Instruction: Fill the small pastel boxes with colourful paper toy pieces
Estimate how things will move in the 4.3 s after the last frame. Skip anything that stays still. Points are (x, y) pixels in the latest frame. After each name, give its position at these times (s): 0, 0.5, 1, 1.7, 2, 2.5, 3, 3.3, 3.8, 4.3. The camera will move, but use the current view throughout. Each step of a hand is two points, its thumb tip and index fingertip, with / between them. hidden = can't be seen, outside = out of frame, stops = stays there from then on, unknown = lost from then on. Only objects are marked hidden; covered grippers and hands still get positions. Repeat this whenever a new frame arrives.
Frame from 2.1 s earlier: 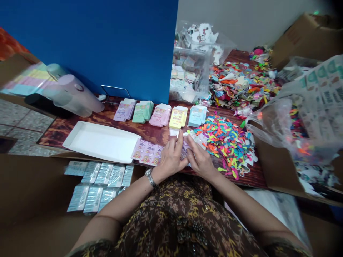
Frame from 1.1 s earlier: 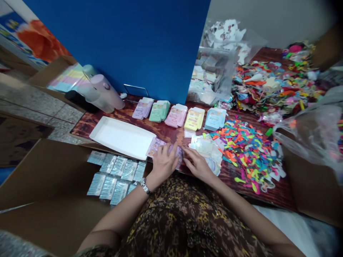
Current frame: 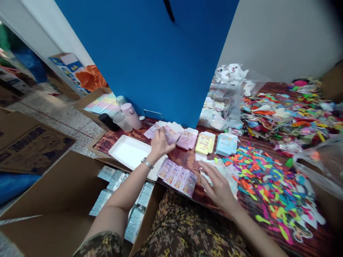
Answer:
purple printed small box: (171, 134) (209, 159) (210, 165) (212, 169) (211, 169) (203, 162) (206, 166) (211, 170) (216, 170) (224, 174)
greyish printed card: hidden hidden hidden hidden hidden (216, 173) (227, 160) (226, 162) (226, 167) hidden
left hand: (174, 143)/(162, 126) (205, 171)/(202, 147) (206, 175)/(212, 158) (211, 173)/(212, 151) (222, 184)/(207, 147) (211, 175)/(200, 149) (213, 176)/(205, 157) (215, 178)/(208, 161) (219, 179)/(214, 161) (226, 184)/(221, 163)
right hand: (201, 175)/(197, 162) (214, 171)/(211, 161) (222, 165)/(215, 159) (218, 170)/(217, 158) (222, 166)/(217, 158) (220, 174)/(221, 164) (243, 164)/(240, 161) (239, 166)/(234, 163) (232, 177)/(223, 171) (300, 224)/(306, 229)

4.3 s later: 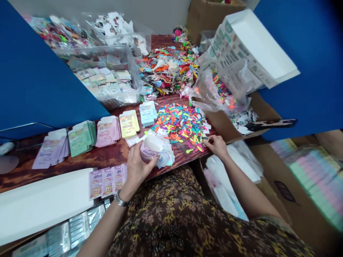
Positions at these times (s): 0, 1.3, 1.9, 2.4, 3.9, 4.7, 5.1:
purple printed small box: (151, 148) (157, 145) (152, 145) (148, 144) (149, 147) (146, 150) (144, 151)
small bunch of colourful toy pieces: (206, 142) (161, 144) (158, 144) (156, 144) (157, 147) hidden hidden
clear packet with pink contents: hidden hidden hidden hidden (167, 113) (148, 140) (145, 144)
right hand: (205, 141)/(208, 140) (164, 146)/(162, 147) (156, 123)/(152, 121) (154, 98)/(157, 93) (169, 108)/(166, 101) (150, 145)/(143, 132) (155, 144)/(147, 142)

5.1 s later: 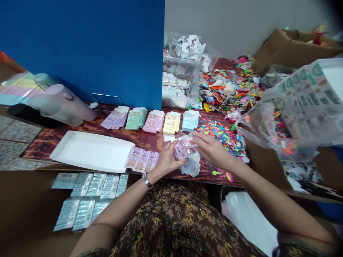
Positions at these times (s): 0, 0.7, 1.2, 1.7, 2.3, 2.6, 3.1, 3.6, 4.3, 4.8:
purple printed small box: (182, 149) (181, 149) (181, 147) (181, 149) (181, 150) (180, 151) (182, 153) (180, 154) (172, 162) (165, 167)
left hand: (187, 159)/(180, 140) (188, 156)/(178, 136) (186, 155)/(177, 135) (185, 157)/(181, 140) (187, 158)/(176, 135) (186, 158)/(173, 135) (185, 158)/(176, 137) (183, 160)/(181, 139) (172, 168)/(176, 149) (146, 153)/(146, 141)
right hand: (196, 148)/(189, 143) (189, 150)/(181, 146) (188, 149)/(181, 147) (191, 151)/(186, 147) (189, 149)/(185, 146) (188, 153)/(180, 148) (188, 157)/(187, 142) (188, 155)/(187, 139) (182, 162)/(179, 151) (170, 168)/(169, 158)

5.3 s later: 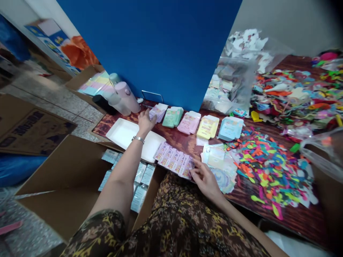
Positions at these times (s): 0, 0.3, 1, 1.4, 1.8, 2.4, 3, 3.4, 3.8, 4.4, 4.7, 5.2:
purple printed small box: (156, 112) (157, 112) (161, 115) (203, 137) (209, 148) (210, 150) (207, 150) (198, 148) (200, 148) (208, 151) (215, 150) (228, 160)
pastel printed card: hidden hidden hidden hidden hidden hidden hidden (211, 152) (226, 149) (226, 147) (231, 153) hidden
left hand: (155, 117)/(148, 109) (162, 118)/(152, 105) (167, 123)/(158, 108) (200, 148)/(196, 126) (203, 157)/(208, 140) (210, 159)/(205, 133) (219, 166)/(204, 128) (212, 162)/(201, 131) (210, 163)/(201, 135) (217, 162)/(206, 143) (221, 161)/(212, 142) (231, 171)/(225, 149)
right hand: (192, 170)/(192, 160) (191, 168)/(189, 159) (201, 159)/(199, 147) (205, 150)/(199, 139) (219, 144)/(212, 141) (215, 157)/(212, 140) (222, 147)/(218, 139) (215, 160)/(218, 149) (242, 143)/(241, 141) (241, 149)/(237, 143) (248, 166)/(243, 157) (280, 190)/(283, 192)

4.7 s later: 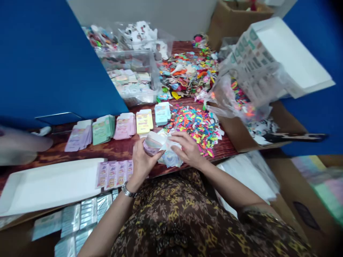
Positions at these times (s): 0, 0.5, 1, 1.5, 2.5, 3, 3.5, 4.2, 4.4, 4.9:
purple printed small box: (152, 144) (167, 145) (169, 146) (172, 148) (173, 148) (173, 146) (169, 141) (166, 141) (167, 140) (163, 136)
small bunch of colourful toy pieces: hidden hidden (218, 132) (214, 140) (203, 132) (174, 141) hidden hidden hidden hidden
small blue packet: hidden hidden hidden hidden hidden hidden hidden (166, 97) (171, 99) (173, 100)
left hand: (162, 150)/(147, 138) (173, 152)/(161, 138) (174, 154)/(163, 139) (177, 155)/(167, 139) (174, 157)/(168, 139) (174, 154)/(168, 138) (170, 150)/(164, 135) (167, 148)/(158, 133) (168, 147)/(160, 133) (166, 142)/(156, 128)
right hand: (175, 144)/(170, 139) (209, 142)/(211, 142) (216, 135)/(215, 135) (213, 141)/(215, 140) (200, 133)/(201, 136) (178, 146)/(173, 143) (174, 139)/(169, 137) (166, 97)/(170, 96) (176, 98)/(177, 98) (179, 99)/(178, 98)

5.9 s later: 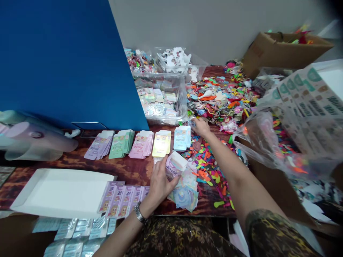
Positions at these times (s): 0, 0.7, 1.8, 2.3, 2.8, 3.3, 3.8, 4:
purple printed small box: (107, 198) (107, 198) (107, 198) (107, 198) (107, 201) (124, 199) (127, 203) (130, 202)
purple printed small box: (116, 201) (116, 201) (116, 201) (116, 201) (121, 203) (125, 206) (128, 205) (128, 204)
purple printed small box: (126, 202) (126, 202) (126, 202) (126, 202) (126, 202) (129, 208) (133, 206) (132, 205)
purple printed small box: (136, 200) (136, 200) (136, 200) (136, 200) (136, 200) (137, 207) (140, 201) (140, 199)
purple printed small box: (145, 193) (145, 193) (145, 193) (145, 193) (145, 193) (147, 201) (151, 191) (151, 189)
purple printed small box: (175, 166) (171, 171) (168, 190) (167, 202) (156, 205) (148, 208) (150, 194) (149, 193)
left hand: (176, 175)/(167, 156) (179, 180)/(163, 158) (175, 196)/(155, 174) (169, 210)/(164, 185) (130, 204)/(121, 186) (123, 209)/(116, 189) (136, 217)/(129, 201) (137, 216)/(131, 200)
right hand: (191, 127)/(191, 122) (183, 173)/(178, 169) (176, 196)/(167, 192) (174, 200)/(168, 189) (159, 206)/(157, 190) (152, 203)/(151, 187) (150, 207)/(145, 190) (151, 206)/(144, 191)

